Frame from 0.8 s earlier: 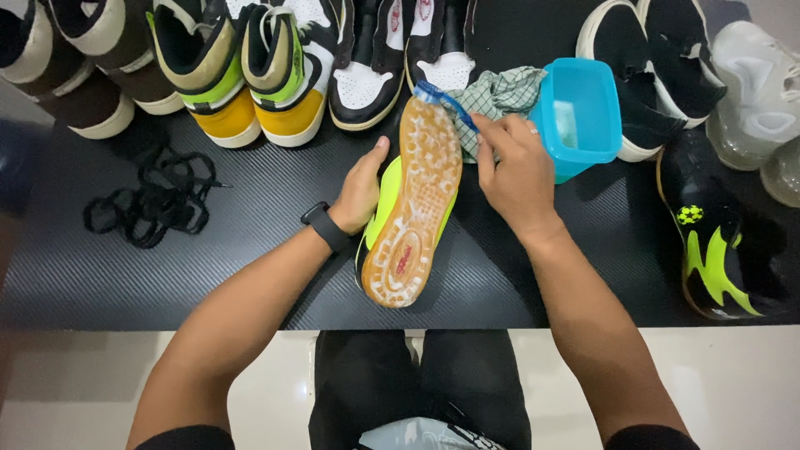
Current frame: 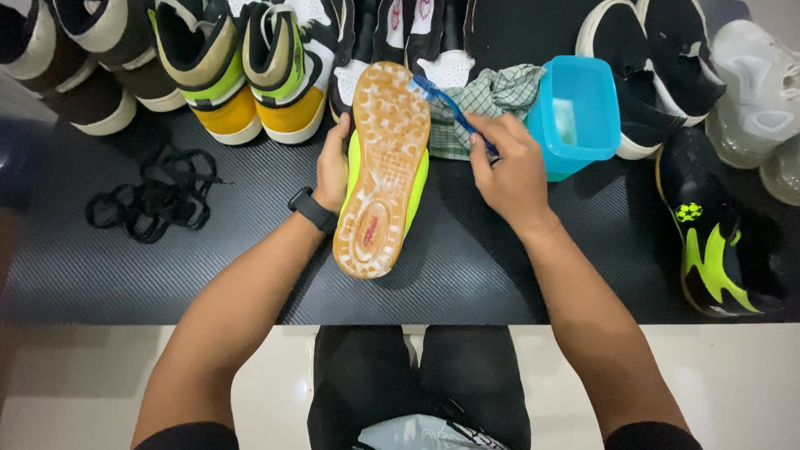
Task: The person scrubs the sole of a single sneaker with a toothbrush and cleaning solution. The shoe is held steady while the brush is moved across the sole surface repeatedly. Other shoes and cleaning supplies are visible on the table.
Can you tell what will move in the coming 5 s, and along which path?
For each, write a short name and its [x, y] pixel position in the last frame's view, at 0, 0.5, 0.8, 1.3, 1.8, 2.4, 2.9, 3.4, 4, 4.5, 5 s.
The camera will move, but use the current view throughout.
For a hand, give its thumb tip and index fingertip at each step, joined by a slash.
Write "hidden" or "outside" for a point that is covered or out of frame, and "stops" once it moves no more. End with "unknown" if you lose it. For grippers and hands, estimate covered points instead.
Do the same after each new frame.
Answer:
neon yellow and black sneaker with gum sole: [382, 171] [376, 164] [378, 164] [384, 162] [385, 163] [379, 163] [374, 157] [383, 160] stops
blue toothbrush: [455, 111] [439, 118] [428, 135] [415, 146] [402, 183] [411, 233] [424, 172] [418, 142] [414, 147] [424, 146] [428, 156]
left hand: [352, 119]/[376, 120] [346, 118]/[372, 116] [343, 116]/[369, 117] [345, 119]/[361, 120] [344, 119]/[358, 117] [343, 116]/[368, 116] [338, 110]/[361, 105] [349, 118]/[371, 116] [348, 118]/[366, 118] [347, 115]/[367, 114] [348, 112]/[372, 111]
right hand: [476, 137]/[466, 118] [467, 141]/[451, 122] [464, 154]/[445, 139] [457, 160]/[432, 149] [441, 184]/[422, 179] [439, 216]/[422, 217] [458, 168]/[443, 165] [459, 153]/[441, 143] [452, 158]/[435, 147] [466, 154]/[448, 146] [450, 157]/[454, 159]

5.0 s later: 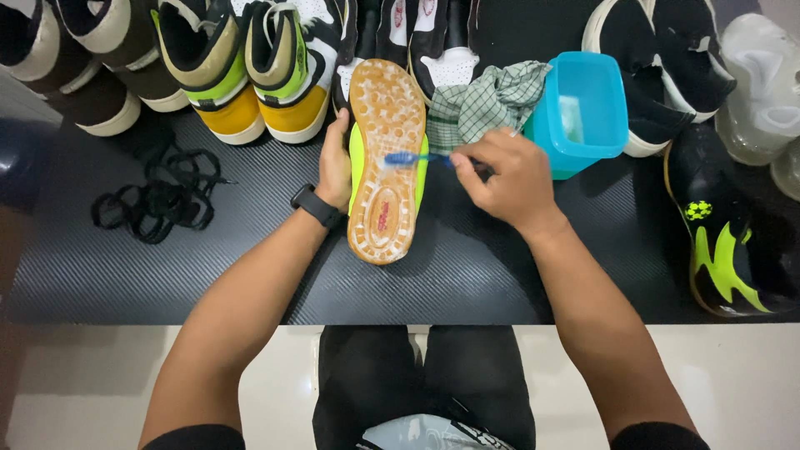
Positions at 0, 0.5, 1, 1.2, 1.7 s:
blue toothbrush: [432, 157] [429, 163] [420, 142] [437, 119] [427, 131]
right hand: [455, 159]/[458, 161] [452, 163]/[455, 163] [460, 154]/[438, 143] [475, 144]/[453, 126] [470, 154]/[447, 136]

